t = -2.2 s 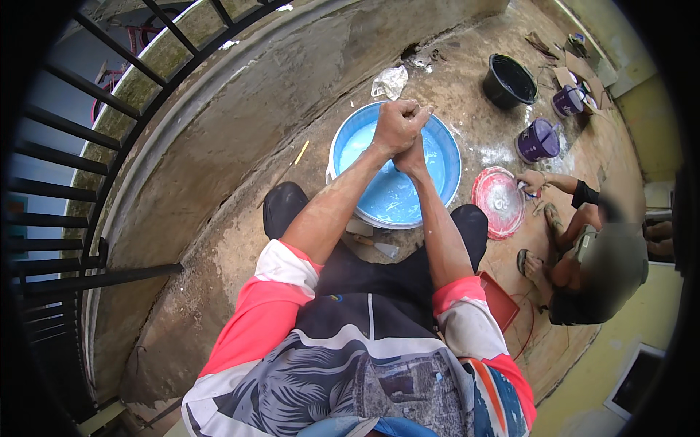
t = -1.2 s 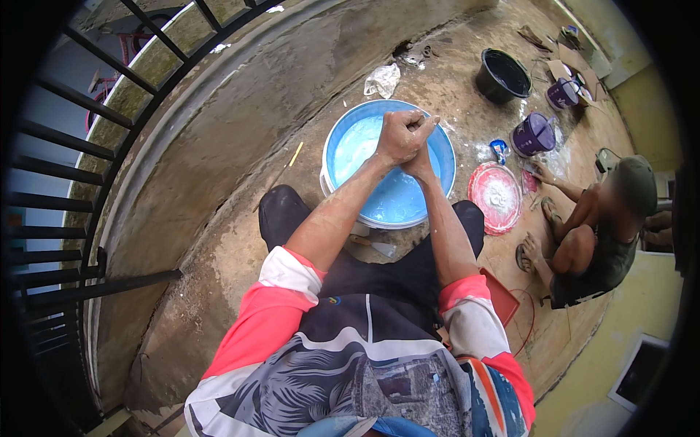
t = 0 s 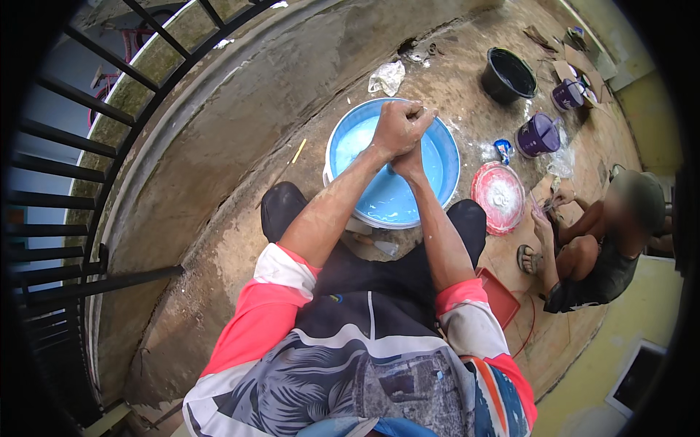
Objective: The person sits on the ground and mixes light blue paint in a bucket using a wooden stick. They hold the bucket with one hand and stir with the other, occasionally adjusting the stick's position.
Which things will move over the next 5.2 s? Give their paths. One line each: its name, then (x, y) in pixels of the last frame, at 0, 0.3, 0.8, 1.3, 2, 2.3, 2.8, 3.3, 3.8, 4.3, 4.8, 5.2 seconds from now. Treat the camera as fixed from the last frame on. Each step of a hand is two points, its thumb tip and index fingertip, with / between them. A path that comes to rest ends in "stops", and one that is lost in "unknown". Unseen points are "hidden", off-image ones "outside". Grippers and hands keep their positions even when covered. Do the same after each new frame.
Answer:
left hand: (431, 116)/(413, 127) (458, 62)/(435, 82) (452, 90)/(427, 101) (424, 86)/(412, 105) (435, 109)/(417, 122) (438, 104)/(418, 122) (458, 87)/(435, 99) (440, 116)/(421, 132) (463, 89)/(440, 109) (427, 119)/(413, 134) (460, 84)/(435, 105) (431, 122)/(413, 134)
right hand: (382, 139)/(387, 128) (388, 108)/(387, 101) (378, 114)/(391, 92) (377, 129)/(377, 122) (388, 128)/(392, 118) (386, 140)/(384, 133) (381, 108)/(390, 91) (387, 143)/(388, 134) (370, 118)/(389, 93) (382, 146)/(384, 141) (364, 120)/(388, 92) (379, 144)/(388, 131)

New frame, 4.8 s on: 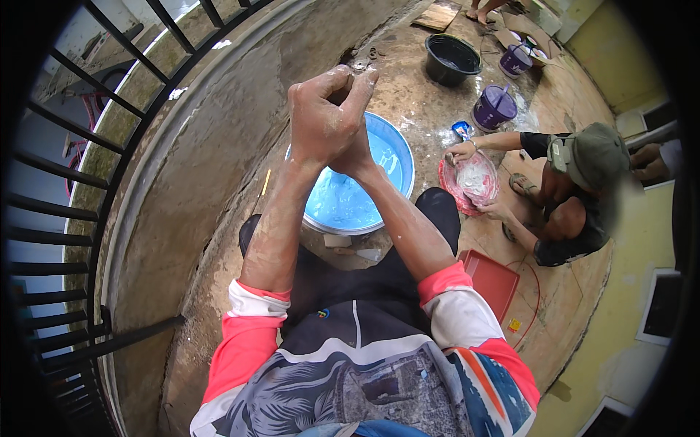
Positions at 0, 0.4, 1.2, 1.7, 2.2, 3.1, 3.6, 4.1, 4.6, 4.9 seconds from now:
wooden stirring stick: hidden hidden (327, 161) (338, 183) hidden hidden hidden (346, 179) stops
left hand: (370, 76)/(353, 103) (368, 121)/(355, 137) (361, 82)/(346, 97) (362, 111)/(348, 128) (355, 50)/(340, 76) (319, 84)/(312, 113) (326, 138)/(318, 153) (334, 79)/(327, 104) (366, 106)/(349, 119) (355, 107)/(344, 125)
right hand: (302, 136)/(317, 104) (330, 155)/(336, 141) (300, 130)/(312, 101) (321, 155)/(323, 141) (311, 106)/(316, 89) (278, 149)/(285, 136) (291, 170)/(296, 158) (308, 138)/(306, 122) (319, 137)/(326, 115) (324, 154)/(324, 143)

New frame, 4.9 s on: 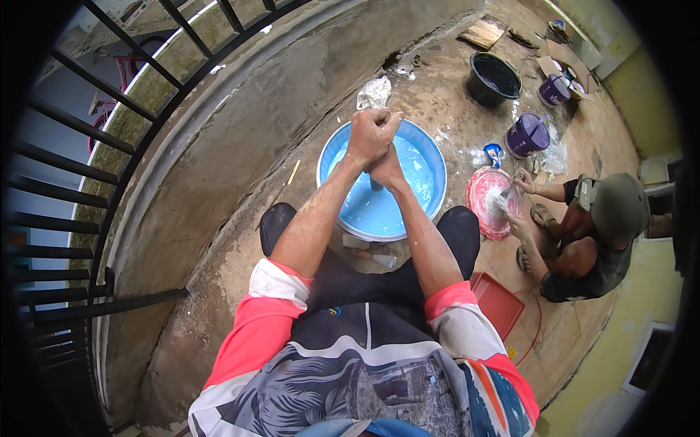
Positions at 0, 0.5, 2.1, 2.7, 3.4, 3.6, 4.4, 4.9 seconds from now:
wooden stirring stick: (376, 184) (376, 165) hidden (382, 181) (371, 183) (369, 183) hidden hidden
left hand: (401, 116)/(386, 131) (417, 25)/(401, 49) (412, 134)/(397, 144) (418, 47)/(399, 75) (398, 127)/(384, 137) (388, 102)/(379, 118) (398, 129)/(380, 138) (371, 71)/(363, 96)
right hand: (359, 155)/(361, 145) (351, 93)/(351, 88) (361, 155)/(370, 137) (358, 114)/(356, 114) (352, 152)/(358, 137) (352, 145)/(353, 139) (344, 150)/(353, 133) (342, 124)/(345, 110)

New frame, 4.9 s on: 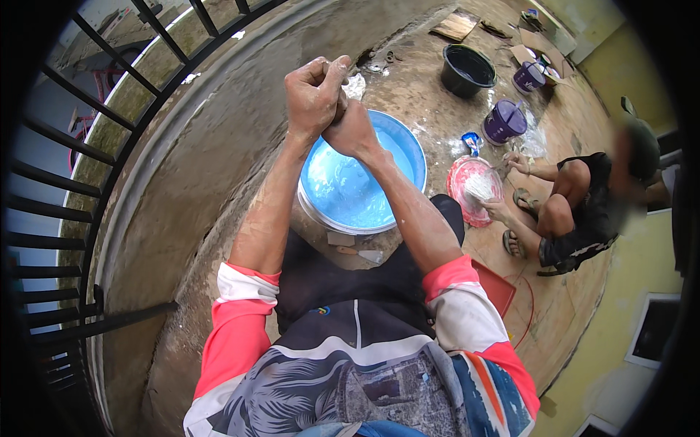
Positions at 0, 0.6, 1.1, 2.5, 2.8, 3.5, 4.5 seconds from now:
left hand: (346, 64)/(339, 89) (379, 128)/(359, 137) (351, 88)/(347, 108) (393, 87)/(375, 97) (375, 111)/(361, 124) (385, 114)/(367, 123) (385, 120)/(367, 129)
right hand: (320, 120)/(322, 106) (322, 147)/(333, 130) (328, 137)/(327, 122) (339, 112)/(346, 99) (331, 150)/(335, 133) (325, 133)/(340, 115) (328, 144)/(337, 127)

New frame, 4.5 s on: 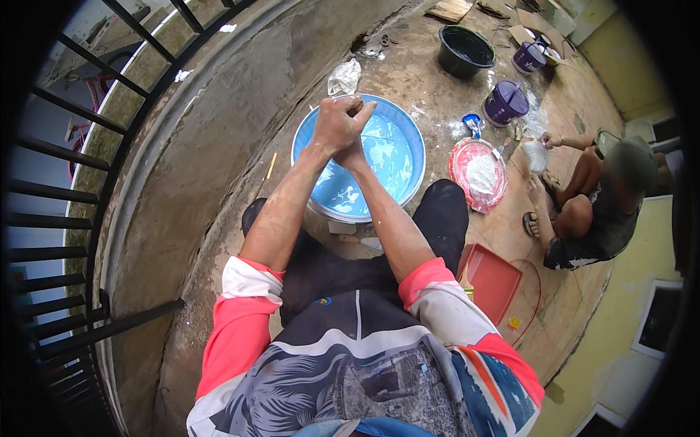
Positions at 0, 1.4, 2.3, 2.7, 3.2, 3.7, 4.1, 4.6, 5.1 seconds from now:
wooden stirring stick: hidden hidden (355, 161) (349, 164) (342, 167) (344, 166) (346, 166) (349, 165) (341, 164)
left hand: (375, 103)/(357, 114) (369, 89)/(352, 101) (350, 90)/(339, 105) (369, 113)/(357, 115) (373, 104)/(358, 112) (361, 91)/(352, 113) (363, 105)/(343, 120) (348, 90)/(343, 110) (354, 97)/(339, 115)
right hand: (321, 132)/(329, 114) (323, 119)/(329, 102) (328, 135)/(324, 126) (325, 132)/(331, 114) (330, 141)/(328, 134) (335, 130)/(334, 119) (316, 127)/(322, 110) (326, 145)/(323, 138) (323, 130)/(323, 117)

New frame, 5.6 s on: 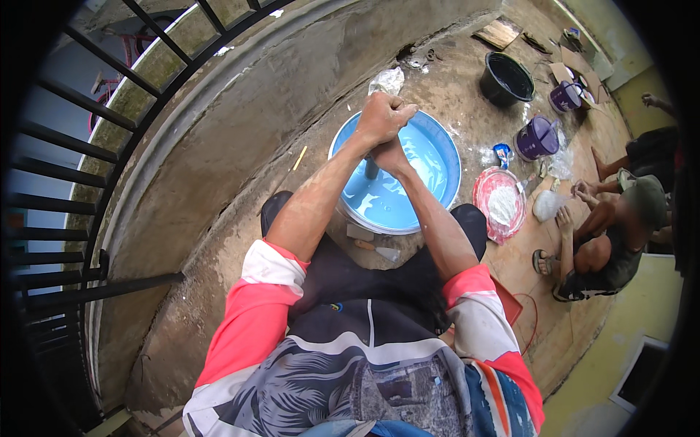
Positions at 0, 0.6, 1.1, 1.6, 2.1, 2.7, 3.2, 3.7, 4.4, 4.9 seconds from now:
wooden stirring stick: (372, 168) (378, 173) (383, 178) (389, 175) (394, 173) (380, 167) (388, 166) (397, 165) (376, 152) (394, 139)
left hand: (414, 108)/(399, 120) (423, 111)/(401, 124) (410, 107)/(399, 121) (418, 107)/(400, 120) (414, 101)/(401, 117) (418, 99)/(400, 111) (427, 100)/(408, 107) (400, 84)/(389, 102) (431, 69)/(414, 79) (437, 64)/(416, 75)
right hand: (361, 140)/(361, 127) (373, 136)/(380, 119) (369, 147)/(367, 139) (366, 134)/(375, 112) (377, 140)/(374, 136) (367, 137)/(368, 124) (362, 123)/(370, 108) (369, 133)/(365, 124) (369, 106)/(367, 100) (377, 100)/(380, 86)

